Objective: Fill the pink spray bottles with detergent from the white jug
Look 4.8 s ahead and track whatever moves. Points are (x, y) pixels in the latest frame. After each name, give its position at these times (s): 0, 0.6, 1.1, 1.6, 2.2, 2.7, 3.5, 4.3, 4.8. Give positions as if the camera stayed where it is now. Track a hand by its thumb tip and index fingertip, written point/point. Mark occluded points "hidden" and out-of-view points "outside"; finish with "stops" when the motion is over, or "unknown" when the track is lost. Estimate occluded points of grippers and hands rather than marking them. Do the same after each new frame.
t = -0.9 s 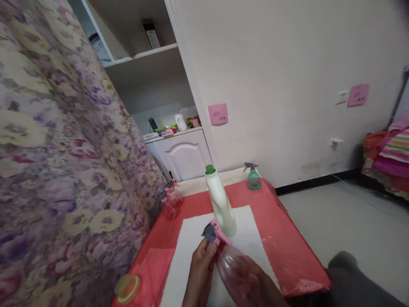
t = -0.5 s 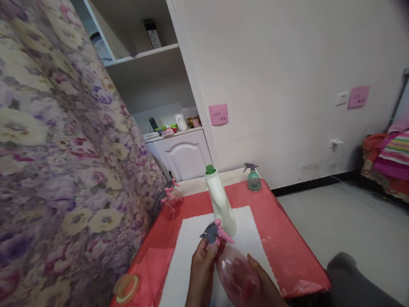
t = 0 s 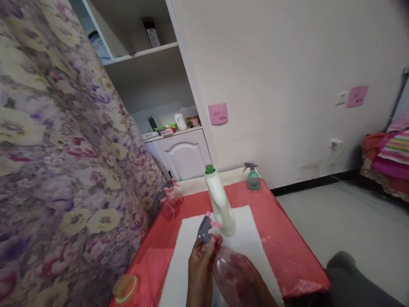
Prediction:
pink translucent spray bottle: (235, 274) (233, 273) (233, 271) (229, 269) (228, 267) (229, 270) (226, 267) stops
grey and pink spray head: (207, 229) (210, 229) (207, 230) (202, 230) (200, 230) (202, 231) (198, 230) (194, 234) (197, 234)
left hand: (212, 241)/(214, 237) (213, 243)/(216, 239) (213, 243)/(214, 239) (206, 242)/(210, 238) (205, 242)/(208, 237) (205, 243)/(209, 238) (198, 242)/(205, 235) (199, 242)/(199, 236) (202, 243)/(202, 236)

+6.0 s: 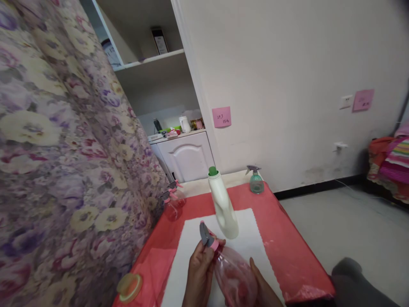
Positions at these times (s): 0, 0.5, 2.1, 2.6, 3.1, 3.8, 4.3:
left hand: (213, 247)/(215, 239) (207, 246)/(209, 239) (205, 246)/(211, 238) (205, 247)/(210, 240) (208, 250)/(215, 241) (207, 247)/(207, 236) (208, 247)/(209, 234)

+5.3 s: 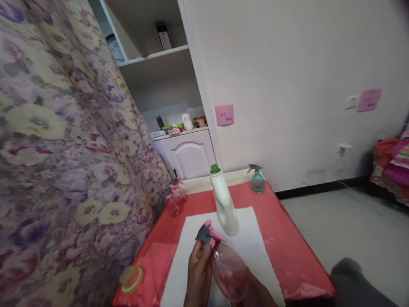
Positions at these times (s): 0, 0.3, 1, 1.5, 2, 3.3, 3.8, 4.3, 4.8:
pink translucent spray bottle: (229, 270) (229, 270) (230, 270) (232, 273) (233, 274) (230, 270) (235, 269) (241, 268) (244, 257)
grey and pink spray head: (206, 234) (206, 234) (208, 235) (210, 234) (210, 234) (209, 238) (217, 244) (231, 241) (237, 236)
left hand: (208, 243)/(208, 230) (208, 243)/(208, 229) (210, 244)/(208, 226) (213, 243)/(216, 233) (214, 245)/(218, 241) (215, 245)/(215, 236) (222, 256)/(228, 247) (218, 250)/(221, 238) (208, 253)/(204, 239)

